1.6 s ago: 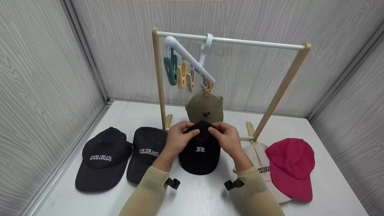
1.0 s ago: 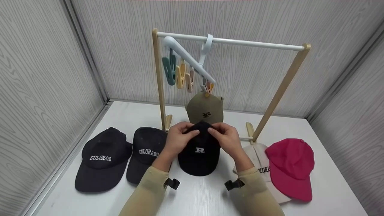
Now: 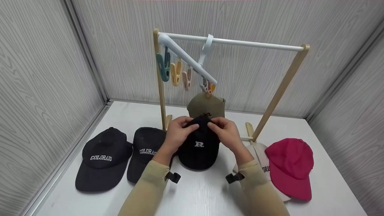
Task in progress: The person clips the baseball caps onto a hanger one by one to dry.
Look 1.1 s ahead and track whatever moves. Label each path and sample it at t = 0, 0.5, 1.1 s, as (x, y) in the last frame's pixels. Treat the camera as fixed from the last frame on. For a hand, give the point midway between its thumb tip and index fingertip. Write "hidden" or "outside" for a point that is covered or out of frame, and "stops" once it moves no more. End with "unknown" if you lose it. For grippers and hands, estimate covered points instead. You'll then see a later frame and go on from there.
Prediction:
black cap with white R: (199, 144) (200, 137) (199, 129)
left hand: (195, 121) (196, 113) (197, 105)
right hand: (206, 121) (207, 114) (207, 106)

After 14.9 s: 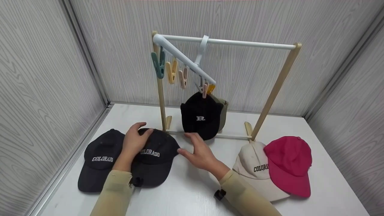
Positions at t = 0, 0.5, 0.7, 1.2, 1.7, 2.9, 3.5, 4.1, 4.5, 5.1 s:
dark gray COLORADO cap: (153, 158) (152, 158) (152, 157) (152, 158) (152, 158) (155, 163) (160, 164) (166, 164) (169, 164) (170, 163)
left hand: (146, 123) (145, 124) (145, 125) (144, 126) (144, 126) (149, 129) (153, 131) (160, 133) (161, 134) (164, 132)
right hand: (179, 138) (173, 138) (171, 137) (168, 137) (167, 137) (167, 143) (171, 145) (176, 143) (177, 141) (178, 138)

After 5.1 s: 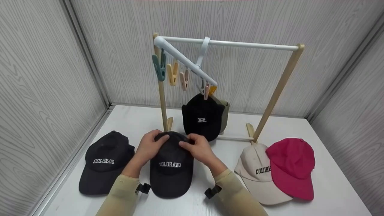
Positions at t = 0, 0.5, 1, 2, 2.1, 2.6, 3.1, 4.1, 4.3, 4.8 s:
dark gray COLORADO cap: (172, 165) (174, 164) (176, 163) (184, 158) (185, 157) (190, 154) (194, 151) (197, 145) stops
left hand: (165, 134) (167, 134) (168, 133) (176, 128) (177, 127) (183, 123) (189, 119) (192, 117) stops
right hand: (179, 140) (180, 138) (182, 138) (191, 131) (192, 130) (196, 127) (200, 124) (204, 122) (204, 121) (205, 118)

